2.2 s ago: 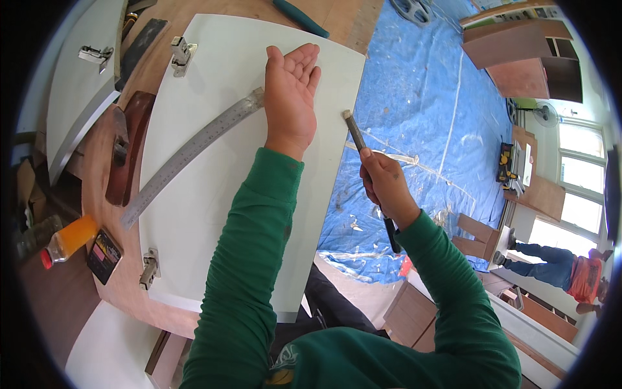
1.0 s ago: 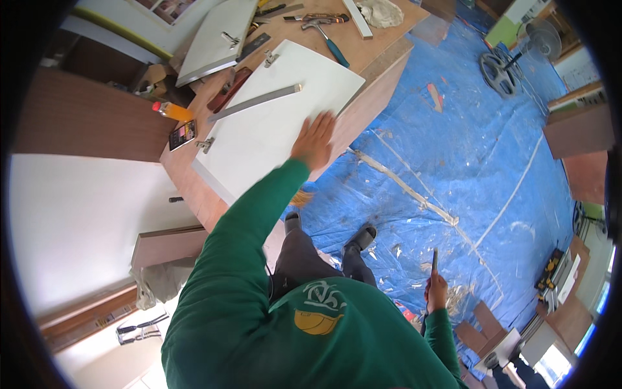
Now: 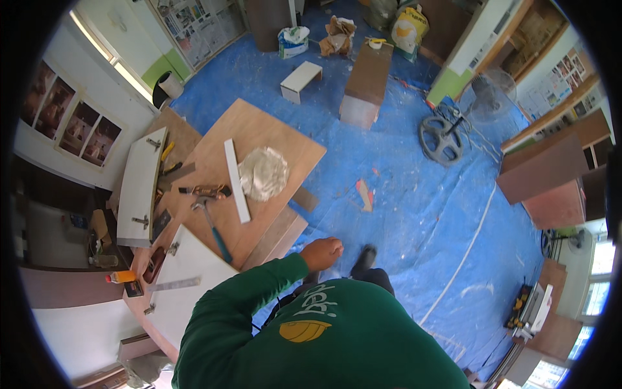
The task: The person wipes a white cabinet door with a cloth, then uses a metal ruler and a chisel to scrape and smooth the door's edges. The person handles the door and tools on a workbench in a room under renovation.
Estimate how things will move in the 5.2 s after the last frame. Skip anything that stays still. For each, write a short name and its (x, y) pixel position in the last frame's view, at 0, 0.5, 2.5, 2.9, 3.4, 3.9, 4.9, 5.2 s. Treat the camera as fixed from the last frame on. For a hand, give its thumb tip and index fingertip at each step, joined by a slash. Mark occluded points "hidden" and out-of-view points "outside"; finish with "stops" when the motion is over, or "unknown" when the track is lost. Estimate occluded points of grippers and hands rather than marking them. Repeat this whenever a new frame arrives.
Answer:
long metal file with black handle: (420, 258) (449, 175) (170, 80) (185, 103) (196, 85) (211, 74) (279, 67) (276, 64)
newspaper-covered room door: (199, 24) (199, 24) (199, 24) (199, 24) outside outside (208, 11) hidden
left hand: (339, 255)/(338, 253) (397, 135)/(409, 144) (179, 77)/(181, 79) (194, 93)/(197, 100) (202, 77)/(206, 82) (218, 64)/(222, 68) (287, 53)/(295, 52) (285, 48)/(292, 48)
right hand: (407, 331)/(412, 335) (444, 188)/(449, 192) (209, 35)/(214, 35) (170, 15)/(171, 10) (168, 12)/(174, 11) (173, 12)/(179, 10) (207, 15)/(207, 15) (209, 62)/(208, 61)

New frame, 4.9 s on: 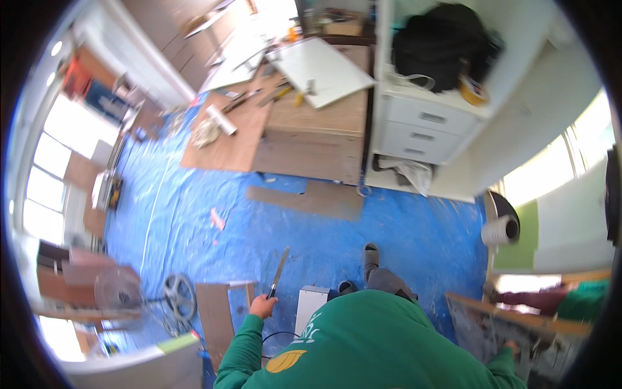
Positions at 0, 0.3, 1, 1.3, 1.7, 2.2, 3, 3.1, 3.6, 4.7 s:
long metal file with black handle: (277, 277) (271, 272) (163, 234) (142, 197) (129, 164) (131, 126) (172, 73) (174, 71) (203, 67) (196, 65)
newspaper-covered room door: (520, 345) hidden hidden hidden hidden (385, 320) (385, 320) (385, 320) (385, 320) hidden
left hand: (276, 300)/(271, 307) (268, 298)/(265, 304) (169, 255)/(172, 261) (143, 218)/(147, 223) (127, 181)/(129, 185) (130, 129)/(135, 127) (170, 74)/(173, 76) (171, 71)/(173, 75) (193, 60)/(192, 64) (214, 29)/(213, 34)
right hand: (509, 336)/(513, 337) (431, 265)/(438, 268) (195, 225)/(209, 234) (156, 193)/(160, 189) (130, 154)/(132, 161) (131, 130)/(134, 133) (168, 85)/(171, 88) (169, 83)/(172, 86) (193, 74)/(195, 74) (201, 60)/(201, 62)

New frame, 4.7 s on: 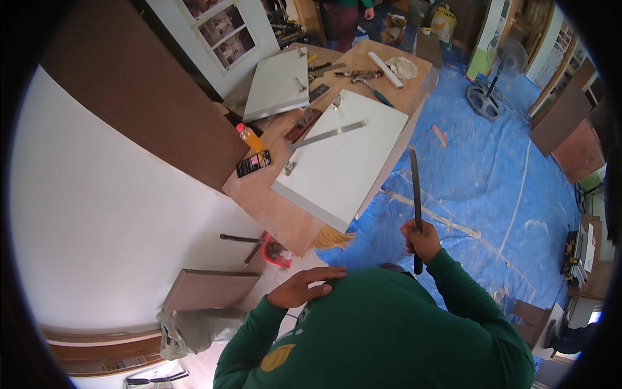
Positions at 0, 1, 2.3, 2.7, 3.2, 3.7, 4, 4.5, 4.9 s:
long metal file with black handle: (417, 209) (372, 238) (361, 227) (364, 226) (373, 200) (369, 231) (378, 196) (394, 154) (416, 133)
left hand: (326, 287)/(339, 274) (373, 166)/(378, 149) (363, 141)/(363, 133) (363, 141)/(362, 134) (365, 143)/(364, 133) (367, 145)/(368, 136) (362, 145)/(364, 136) stops
right hand: (403, 230)/(404, 231) (371, 243)/(369, 250) (363, 228)/(364, 240) (367, 222)/(369, 235) (372, 204)/(374, 219) (365, 235)/(365, 246) (379, 198)/(380, 209) (398, 152)/(398, 163) (415, 125)/(412, 135)

